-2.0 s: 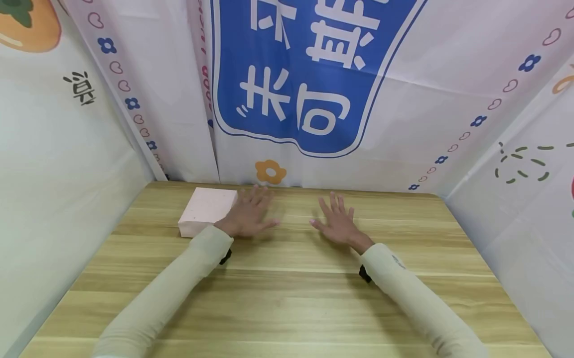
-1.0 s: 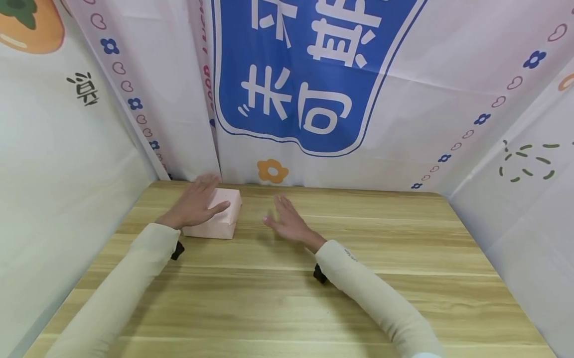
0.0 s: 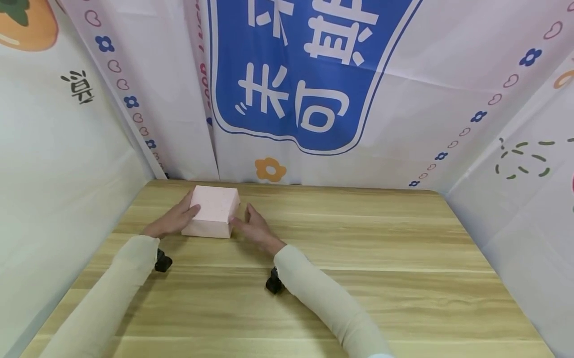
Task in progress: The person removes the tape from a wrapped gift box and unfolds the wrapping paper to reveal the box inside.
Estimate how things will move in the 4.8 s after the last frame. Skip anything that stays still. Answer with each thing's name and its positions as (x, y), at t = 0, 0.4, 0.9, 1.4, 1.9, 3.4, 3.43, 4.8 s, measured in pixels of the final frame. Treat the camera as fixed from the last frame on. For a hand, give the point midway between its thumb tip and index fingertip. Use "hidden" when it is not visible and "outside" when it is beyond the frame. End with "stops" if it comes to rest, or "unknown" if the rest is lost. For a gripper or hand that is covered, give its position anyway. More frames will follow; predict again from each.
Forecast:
pink paper-wrapped gift box: (211, 211) (211, 211) (215, 213) (232, 216) (256, 217) (294, 218) (294, 218) (298, 215)
right hand: (232, 209) (224, 208) (228, 209) (245, 212) (269, 214) (306, 212) (306, 212) (311, 206)

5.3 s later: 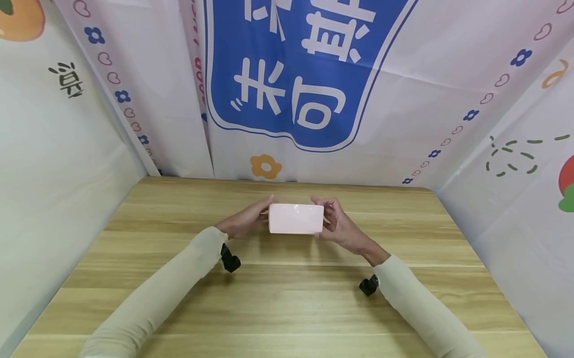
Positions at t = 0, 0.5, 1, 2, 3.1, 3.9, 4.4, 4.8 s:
left hand: (272, 200) (274, 214) (275, 223) unknown

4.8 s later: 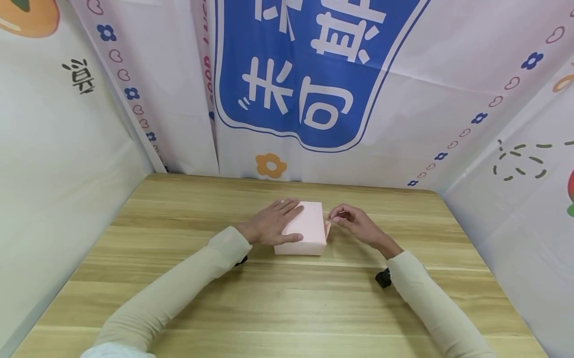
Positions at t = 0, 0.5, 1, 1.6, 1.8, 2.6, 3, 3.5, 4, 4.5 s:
pink paper-wrapped gift box: (300, 228) (301, 228) (303, 226) (299, 238) (297, 240) (301, 236) stops
right hand: (324, 218) (325, 212) (311, 224) (309, 220) (307, 219) (310, 216) (312, 223) (313, 229) stops

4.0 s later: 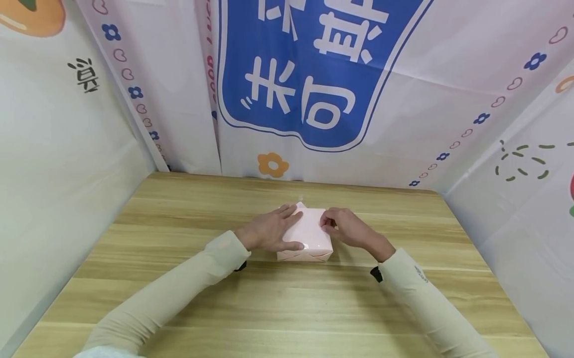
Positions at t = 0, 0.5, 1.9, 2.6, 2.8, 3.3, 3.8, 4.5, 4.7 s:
right hand: (314, 228) (313, 228) (319, 226) (327, 226) (328, 226) (328, 217) (313, 227) (309, 224) (307, 225)

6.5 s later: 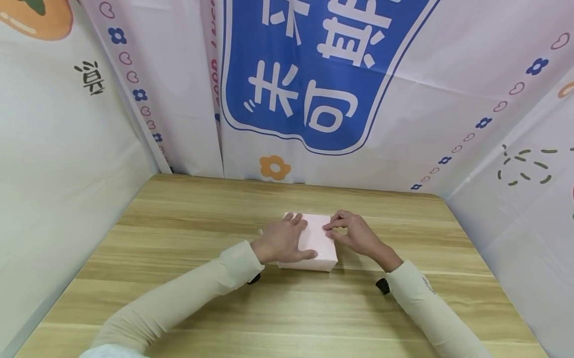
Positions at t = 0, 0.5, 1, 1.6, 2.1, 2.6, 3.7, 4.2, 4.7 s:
right hand: (316, 232) (319, 234) (320, 232) (318, 231) (317, 231) (320, 230) (323, 229) (326, 228) (329, 230)

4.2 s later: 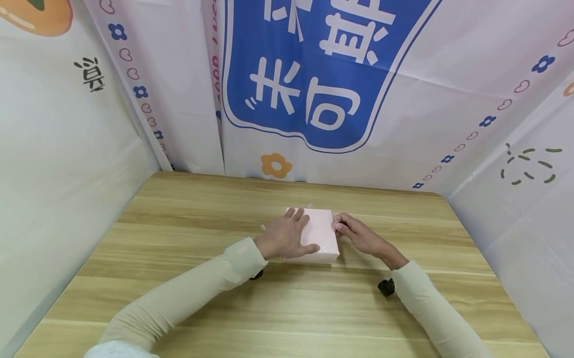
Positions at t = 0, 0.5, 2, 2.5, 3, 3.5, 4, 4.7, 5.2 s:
left hand: (306, 232) (305, 232) (305, 230) (288, 222) unknown
right hand: (327, 227) (330, 228) (336, 219) (328, 230) (326, 242) (326, 247) (331, 249) (336, 257) (327, 265)

